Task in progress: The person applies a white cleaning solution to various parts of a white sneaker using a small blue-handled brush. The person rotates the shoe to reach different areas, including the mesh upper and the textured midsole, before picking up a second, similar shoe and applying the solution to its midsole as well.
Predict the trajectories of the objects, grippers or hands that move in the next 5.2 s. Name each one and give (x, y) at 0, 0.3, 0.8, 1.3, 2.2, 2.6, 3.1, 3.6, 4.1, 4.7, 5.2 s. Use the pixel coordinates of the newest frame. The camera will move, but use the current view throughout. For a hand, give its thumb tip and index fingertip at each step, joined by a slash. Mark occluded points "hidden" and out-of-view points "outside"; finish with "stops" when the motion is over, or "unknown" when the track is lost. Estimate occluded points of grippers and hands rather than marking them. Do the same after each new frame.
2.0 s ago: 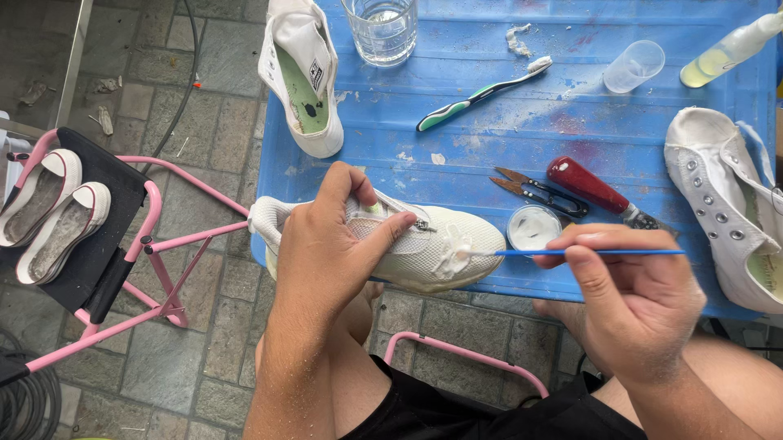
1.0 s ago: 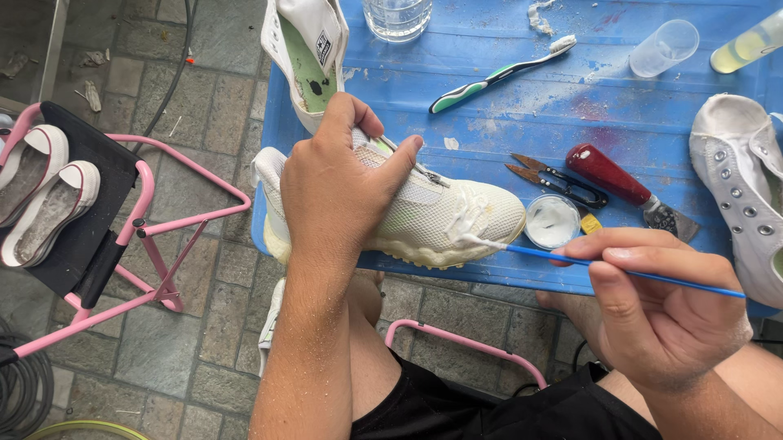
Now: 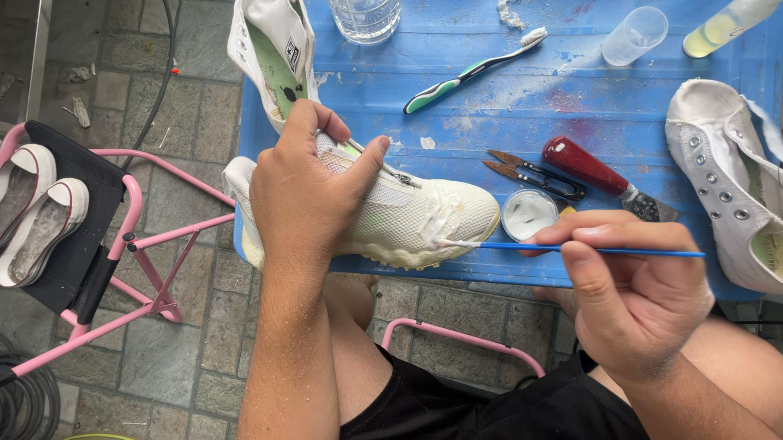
white mesh sneaker with zipper: (369, 211) (369, 214) (367, 220) (366, 220) (371, 224) (371, 227) (370, 228) (368, 233) (368, 225) (361, 220) (362, 221)
thin blue-handled brush: (573, 248) (568, 246) (603, 224) (625, 210) (611, 217) (595, 229) (531, 307) (489, 317) (483, 316) (544, 272) (567, 235)
left hand: (385, 142)/(339, 140) (386, 145)/(340, 145) (390, 154)/(342, 152) (387, 160)/(343, 157) (395, 172)/(351, 167) (395, 176)/(352, 169) (398, 189)/(355, 182) (399, 192)/(356, 182) (385, 171)/(344, 171) (341, 192)/(335, 158) (344, 200)/(339, 168)
right hand: (580, 240)/(608, 222) (579, 241)/(602, 226) (614, 219)/(633, 218) (618, 209)/(638, 197) (643, 213)/(638, 203) (608, 232)/(623, 216) (523, 303)/(547, 296) (493, 359)/(511, 346) (486, 346)/(501, 344) (550, 275)/(562, 258) (578, 232)/(591, 219)

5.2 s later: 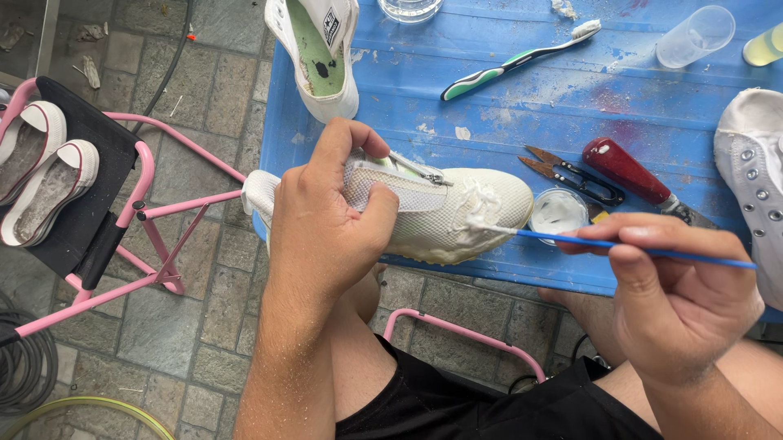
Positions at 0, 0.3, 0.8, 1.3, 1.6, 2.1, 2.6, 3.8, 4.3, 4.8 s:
thin blue-handled brush: (612, 246) (593, 227) (599, 238) (606, 217) (604, 208) (592, 212) (596, 270) (564, 319) (589, 246) (596, 236)
left hand: (377, 188)/(374, 153) (382, 204)/(382, 169) (378, 209)/(379, 172) (382, 207)/(380, 169) (384, 211)/(382, 171) (383, 211)/(381, 174) (386, 209)/(383, 173) (389, 184)/(393, 151) (391, 193)/(398, 160) (392, 196)/(398, 163)
right hand: (624, 243)/(640, 231) (609, 222)/(613, 203) (603, 239)/(614, 219) (621, 218)/(628, 202) (624, 210)/(623, 201) (608, 214)/(610, 207) (595, 265)/(625, 241) (560, 325)/(577, 310) (596, 247)/(614, 227) (604, 238)/(621, 219)

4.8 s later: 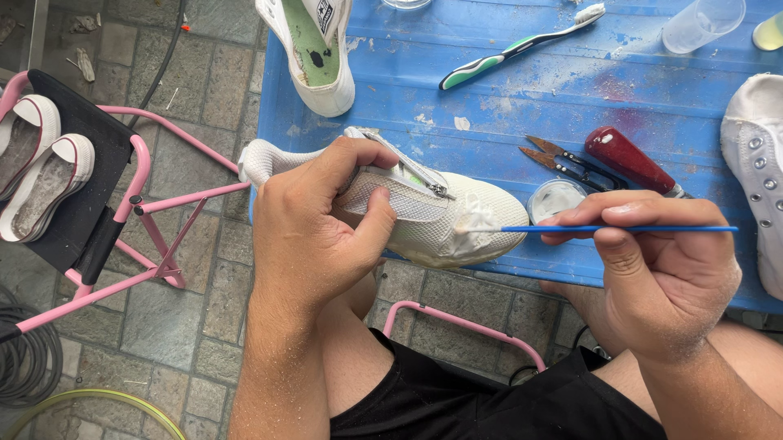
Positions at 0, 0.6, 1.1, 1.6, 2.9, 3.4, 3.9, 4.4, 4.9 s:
white mesh sneaker with zipper: (394, 205) (386, 203) (376, 193) (377, 197) (404, 194) (402, 194) (404, 194) (396, 187) (396, 184)
thin blue-handled brush: (597, 229) (632, 218) (661, 228) (642, 225) (531, 247) (523, 258) (531, 247) (652, 212) (667, 214)
left hand: (382, 193)/(387, 158) (362, 199)/(368, 177) (344, 223)/(353, 202) (349, 234)/(333, 173) (358, 182)/(329, 201) (357, 183)/(325, 204) (357, 184)/(322, 205) (347, 175)/(321, 195) (343, 173)/(321, 192)
right hand: (605, 230)/(623, 210) (659, 220)/(670, 207) (647, 227)/(676, 215) (631, 221)/(655, 208) (549, 254)/(568, 245) (538, 266)/(554, 251) (540, 245)/(558, 231) (677, 221)/(695, 218) (653, 207)/(673, 202)

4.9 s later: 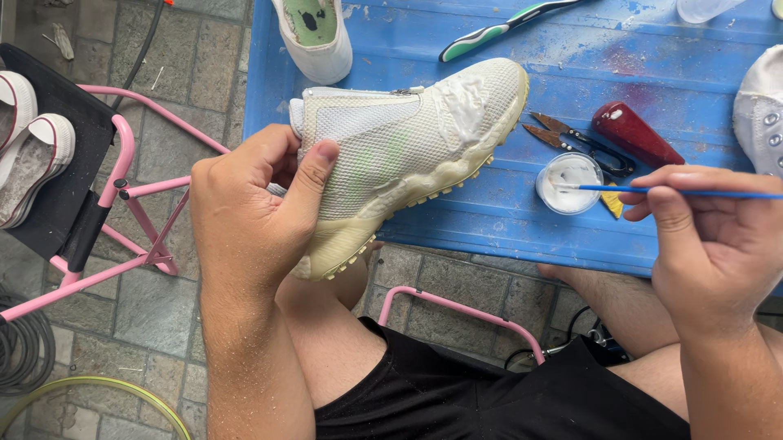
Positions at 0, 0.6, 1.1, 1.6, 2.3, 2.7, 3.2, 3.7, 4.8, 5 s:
white mesh sneaker with zipper: (391, 155) (392, 156) (400, 156) (399, 155) (401, 158) (401, 159) (401, 164) (397, 165) (393, 169) (410, 181)
thin blue-handled brush: (670, 191) (654, 186) (521, 199) (539, 206) (530, 214) (538, 204) (613, 193) (612, 195) (633, 175) (646, 175)
left hand: (336, 142)/(312, 163) (338, 141)/(310, 167) (349, 147)/(323, 168) (349, 144)/(319, 167) (350, 150)/(320, 174) (349, 150)/(323, 170) (351, 151)/(314, 174) (351, 152)/(314, 175) (322, 164)/(329, 173) (349, 196)/(355, 184)
right hand: (657, 184)/(677, 179) (724, 185)/(710, 191) (536, 198)/(559, 186) (546, 203)/(576, 196) (539, 206)/(573, 196) (553, 199)/(585, 193) (648, 189)/(656, 190) (622, 193)/(644, 191) (698, 193)/(675, 193) (712, 194)/(687, 197)

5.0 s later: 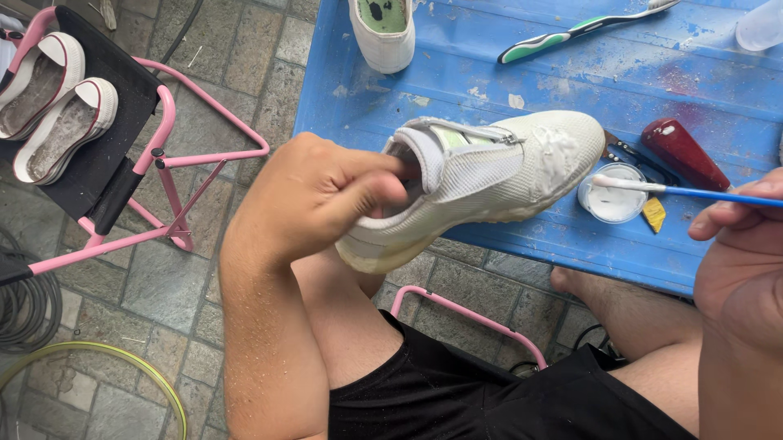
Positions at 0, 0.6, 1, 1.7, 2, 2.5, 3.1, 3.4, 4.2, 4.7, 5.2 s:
white mesh sneaker with zipper: (467, 177) (443, 177) (429, 180) (400, 195) (411, 209) (426, 213) (440, 211) (432, 212) (429, 214) (433, 213) (428, 218)
thin blue-handled brush: (694, 192) (721, 204) (714, 209) (732, 206) (735, 204) (733, 211) (609, 271) (620, 256) (738, 220) (730, 216) (725, 214)
left hand: (407, 187)/(408, 176) (390, 134)/(369, 134) (426, 149)/(414, 172) (291, 126)/(324, 157) (335, 150)/(358, 168) (398, 182)/(360, 209) (430, 189)/(382, 214) (419, 194)/(376, 217) (407, 208)/(366, 224) (415, 208)/(373, 224) (404, 216)/(376, 229)
right hand: (764, 217)/(735, 217) (735, 207)/(757, 208) (699, 207)/(722, 198) (757, 195)/(752, 195) (772, 195)/(749, 210) (729, 206)/(738, 208) (633, 276)/(647, 258) (625, 264)/(644, 249) (720, 213)/(758, 210) (723, 204)/(754, 199) (763, 203)/(746, 210)

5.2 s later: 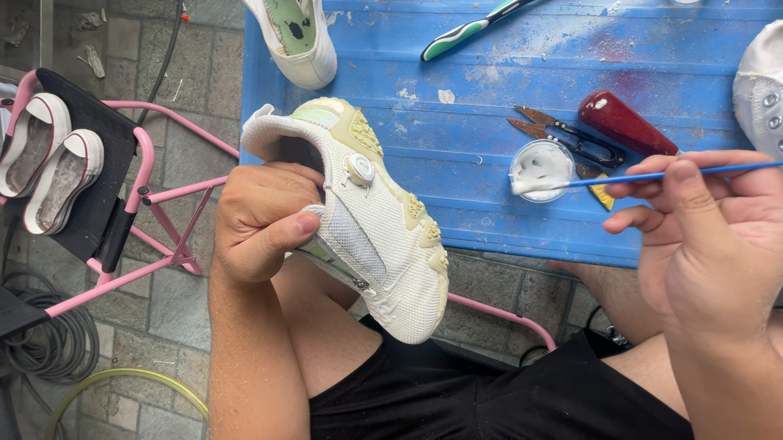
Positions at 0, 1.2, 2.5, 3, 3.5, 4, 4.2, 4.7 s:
white mesh sneaker with zipper: (360, 220) (372, 215) (360, 196) (360, 196) (385, 204) stops
thin blue-handled brush: (648, 177) (670, 199) (651, 189) (679, 164) (565, 239) (563, 283) (549, 323) (560, 294)
left hand: (312, 225)/(301, 239) (340, 212)/(317, 238) (545, 186)/(576, 95) (402, 121)/(315, 85) (378, 167)/(343, 104) (368, 172)/(362, 149) (367, 172)/(363, 152) (367, 169)/(356, 137)
right hand: (681, 161)/(668, 171) (684, 199)/(707, 201) (635, 184)/(657, 177) (707, 149)/(703, 158) (603, 236)/(600, 222) (561, 286)/(580, 269) (549, 325)/(559, 312) (567, 297)/(582, 278)

